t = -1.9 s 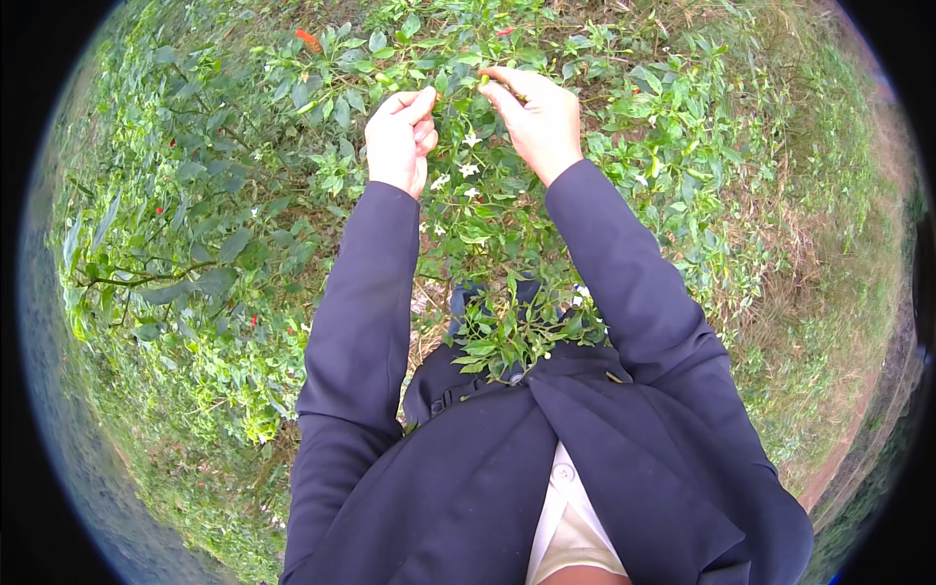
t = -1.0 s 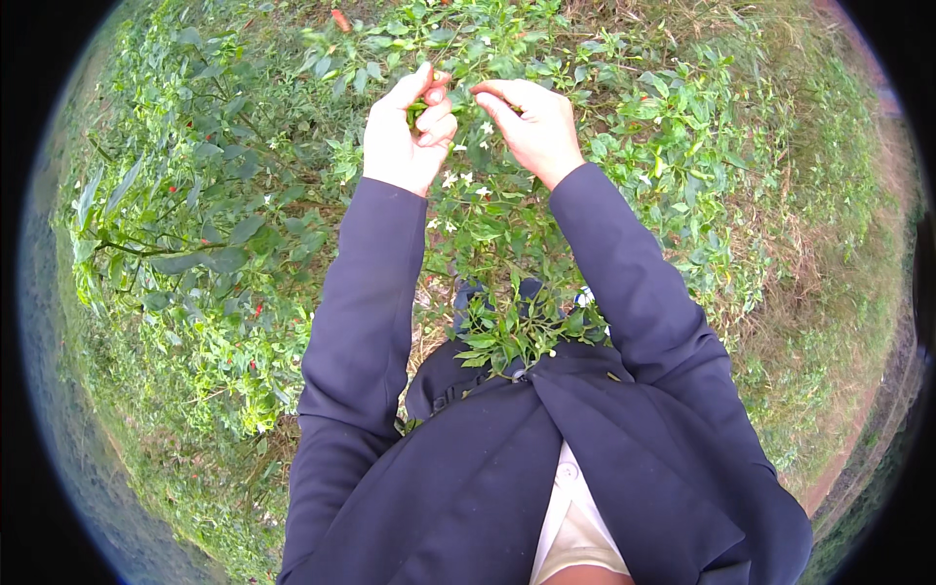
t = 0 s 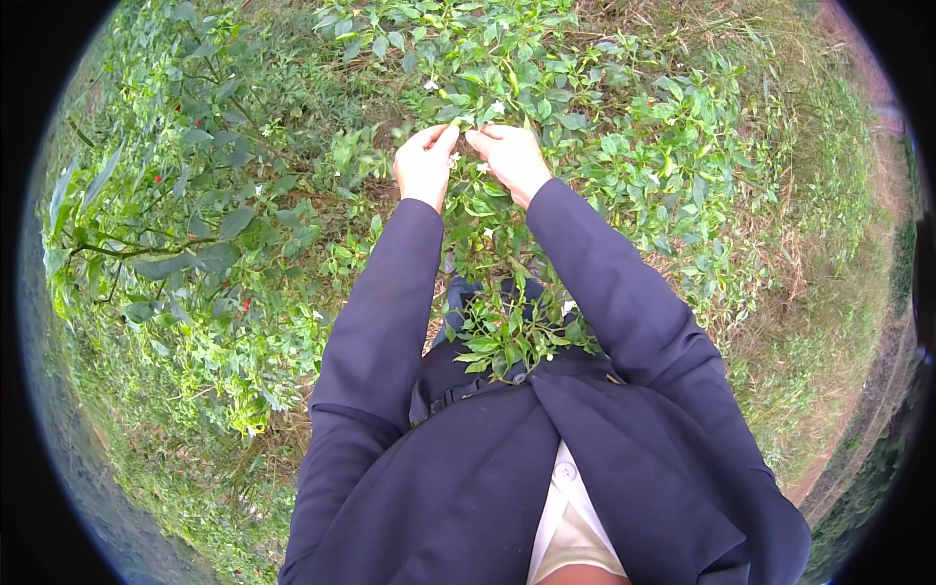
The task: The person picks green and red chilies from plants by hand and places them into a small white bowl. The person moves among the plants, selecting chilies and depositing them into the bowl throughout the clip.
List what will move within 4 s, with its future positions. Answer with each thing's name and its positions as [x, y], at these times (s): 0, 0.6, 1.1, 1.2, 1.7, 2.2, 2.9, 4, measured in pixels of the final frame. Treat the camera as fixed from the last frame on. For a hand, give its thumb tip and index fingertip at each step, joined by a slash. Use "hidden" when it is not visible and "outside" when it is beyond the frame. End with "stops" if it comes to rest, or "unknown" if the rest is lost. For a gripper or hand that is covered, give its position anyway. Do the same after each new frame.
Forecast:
handful of green chilies: hidden hidden [524, 163] hidden hidden hidden [574, 135] hidden
left hand: [455, 132]/[448, 127] [480, 136]/[482, 146] [487, 135]/[482, 150] [482, 135]/[471, 153] [480, 136]/[475, 151] [486, 152]/[492, 154] [483, 164]/[478, 170] [474, 213]/[477, 197]
right hand: [470, 135]/[468, 140] [479, 156]/[498, 162] [495, 157]/[502, 158] [500, 153]/[497, 162] [495, 157]/[494, 163] [477, 138]/[480, 125] [560, 100]/[553, 120] [468, 163]/[475, 191]

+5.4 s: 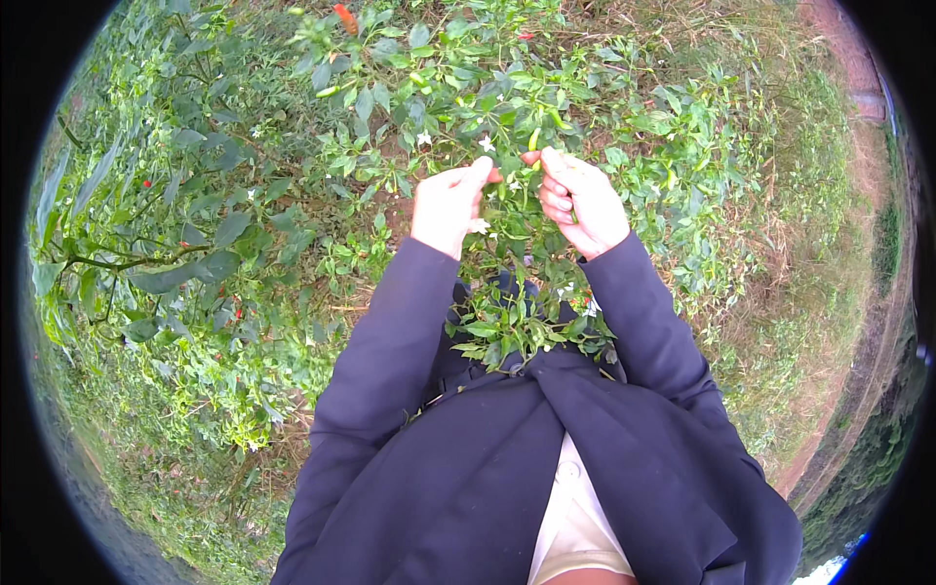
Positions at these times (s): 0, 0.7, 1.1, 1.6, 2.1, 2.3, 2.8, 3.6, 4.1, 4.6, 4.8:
handful of green chilies: hidden [602, 267] [568, 181] [561, 219] [552, 256] [572, 271] [614, 302] [618, 338] [619, 347] hidden hidden
left hand: [480, 172]/[489, 180] [505, 172]/[507, 183] [517, 197]/[520, 205] [515, 204]/[515, 207] [513, 193]/[515, 202] [514, 195]/[517, 207] [590, 243]/[583, 254] [652, 275]/[650, 277] [590, 280]/[579, 280] [672, 282]/[669, 301] [668, 258]/[670, 263]
right hand: [548, 155]/[528, 163] [588, 201]/[569, 220] [558, 164]/[545, 177] [545, 179]/[547, 197] [541, 226]/[524, 250] [524, 229]/[511, 242] [600, 294]/[598, 284] [671, 301]/[665, 300] [630, 338]/[621, 336] [656, 323]/[646, 330] [724, 260]/[726, 251]

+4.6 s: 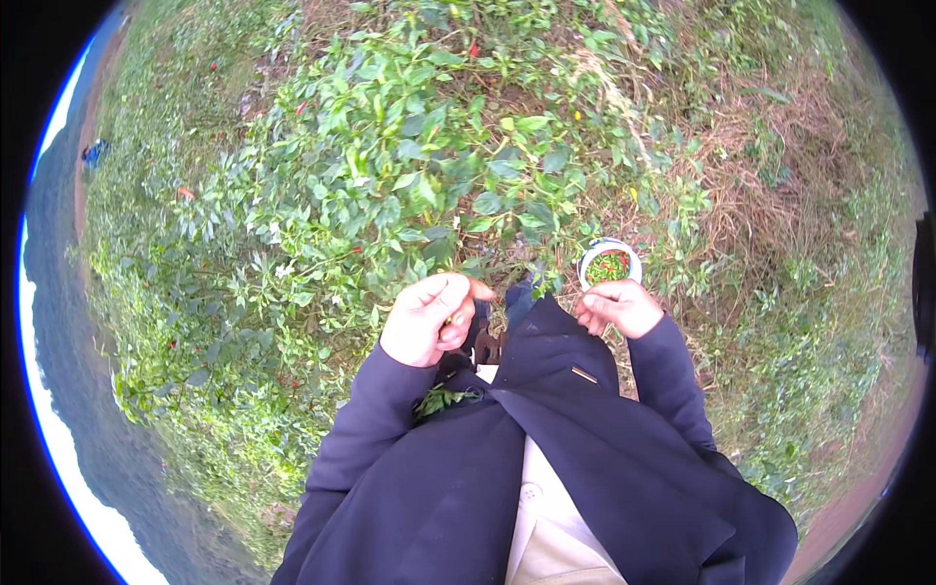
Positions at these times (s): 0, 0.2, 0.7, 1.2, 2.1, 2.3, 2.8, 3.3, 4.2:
handful of green chilies: hidden [392, 313] hidden hidden [389, 241] [368, 248] hidden hidden hidden
left hand: [461, 278]/[485, 297] [386, 271]/[418, 266] [327, 233]/[350, 234] [393, 183]/[397, 173] [362, 193]/[406, 193] [336, 201]/[373, 197] [373, 194]/[376, 176] [394, 183]/[390, 201] [399, 209]/[392, 218]
right hand: [588, 299]/[579, 313] [511, 209]/[513, 191] [476, 159]/[482, 150] [426, 167]/[412, 171] [362, 202]/[370, 198] [371, 150]/[389, 141] [383, 167]/[391, 163] [419, 220]/[415, 225] [429, 227]/[433, 216]

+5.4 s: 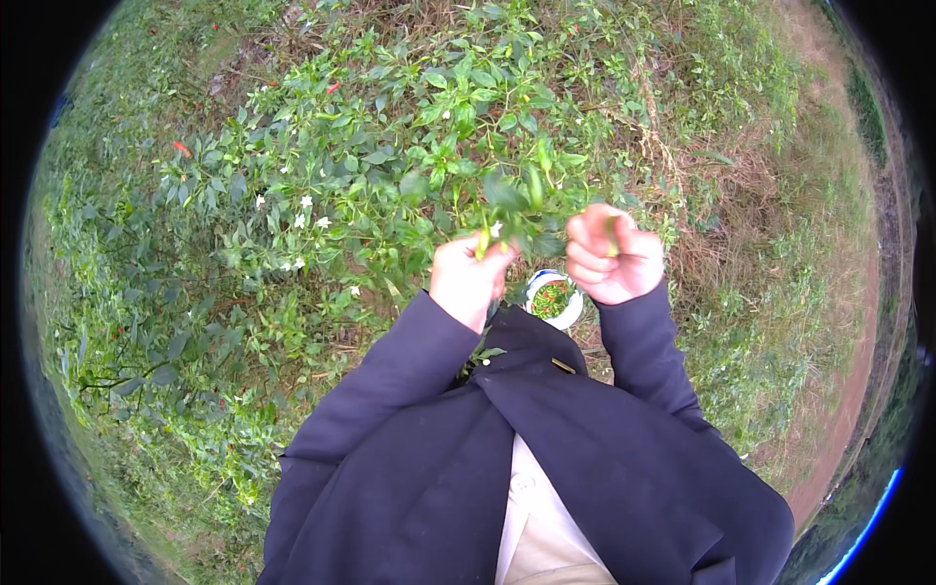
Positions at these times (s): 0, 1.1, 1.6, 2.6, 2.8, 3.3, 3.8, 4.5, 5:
handful of green chilies: [611, 246] [655, 225] [630, 216] [581, 202] [585, 199] [633, 195] [615, 218] [586, 254] [566, 271]
left hand: [514, 244]/[515, 244] [489, 232]/[471, 233] [484, 247]/[473, 243] [520, 255]/[507, 261] [524, 256]/[512, 259] [530, 252]/[528, 252] [534, 258]/[534, 266] [534, 261]/[531, 271] [400, 197]/[398, 190]
right hand: [619, 214]/[614, 246] [667, 209]/[651, 234] [578, 167]/[552, 180] [542, 210]/[548, 205] [541, 208]/[544, 201] [647, 154]/[625, 190] [532, 248]/[544, 240] [584, 213]/[564, 244] [527, 254]/[542, 246]

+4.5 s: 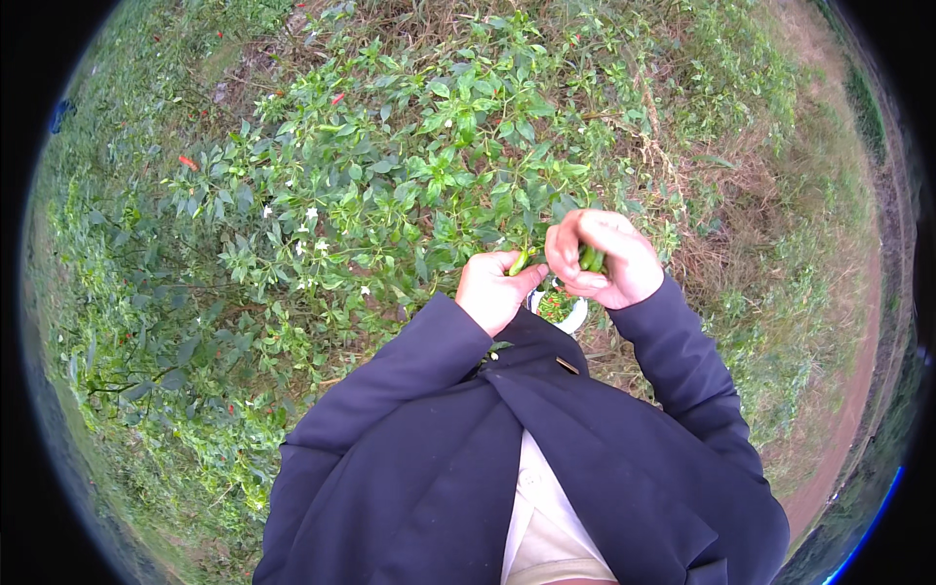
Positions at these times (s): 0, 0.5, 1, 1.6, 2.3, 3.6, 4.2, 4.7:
handful of green chilies: [591, 259] [572, 275] [636, 235] hidden hidden [523, 253] [504, 299] [513, 326]
left hand: [540, 267]/[537, 276] [410, 205]/[407, 199] [447, 242]/[448, 239] [446, 281]/[454, 279] [459, 305]/[453, 314] [469, 300]/[458, 316] [466, 315]/[458, 325] [470, 318]/[471, 309]
right hand: [588, 220]/[569, 250] [534, 260]/[548, 252] [632, 184]/[644, 262] [507, 258]/[504, 271] [526, 186]/[517, 214] [495, 255]/[500, 252] [478, 294]/[476, 292] [515, 315]/[511, 332]

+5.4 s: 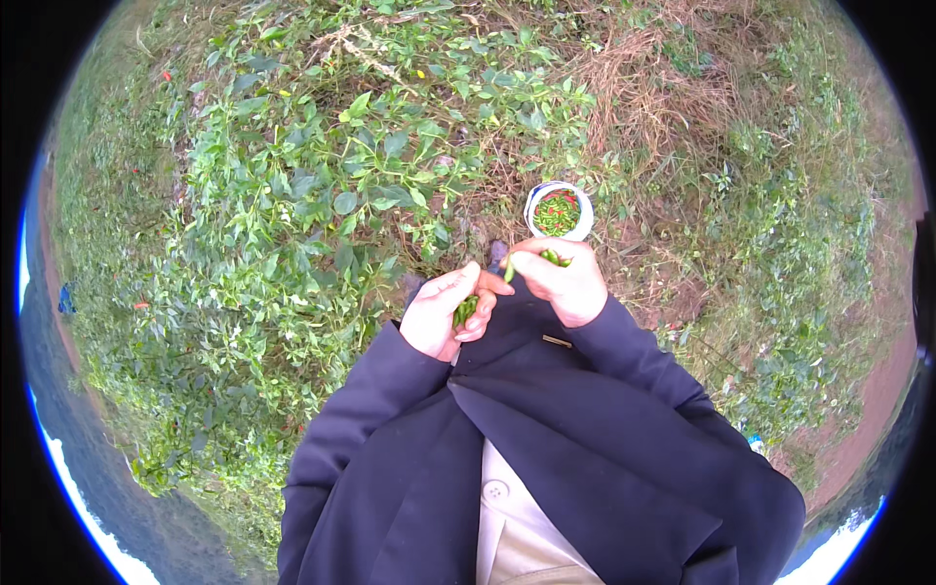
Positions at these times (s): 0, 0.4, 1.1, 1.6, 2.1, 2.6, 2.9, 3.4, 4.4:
handful of green chilies: [465, 310] [396, 312] hidden hidden hidden hidden hidden hidden hidden
left hand: [466, 267]/[497, 290] [391, 271]/[418, 280] [253, 271]/[249, 250] [339, 246]/[352, 258] [397, 249]/[400, 264] [400, 262]/[408, 256] [396, 260]/[402, 267] [404, 269]/[407, 266] [412, 254]/[416, 256]
right hand: [524, 255]/[513, 256] [579, 213]/[592, 208] [333, 212]/[334, 211] [384, 250]/[392, 258] [386, 282]/[381, 273] [405, 229]/[408, 213] [383, 303]/[380, 302] [394, 198]/[388, 191] [439, 140]/[444, 132]

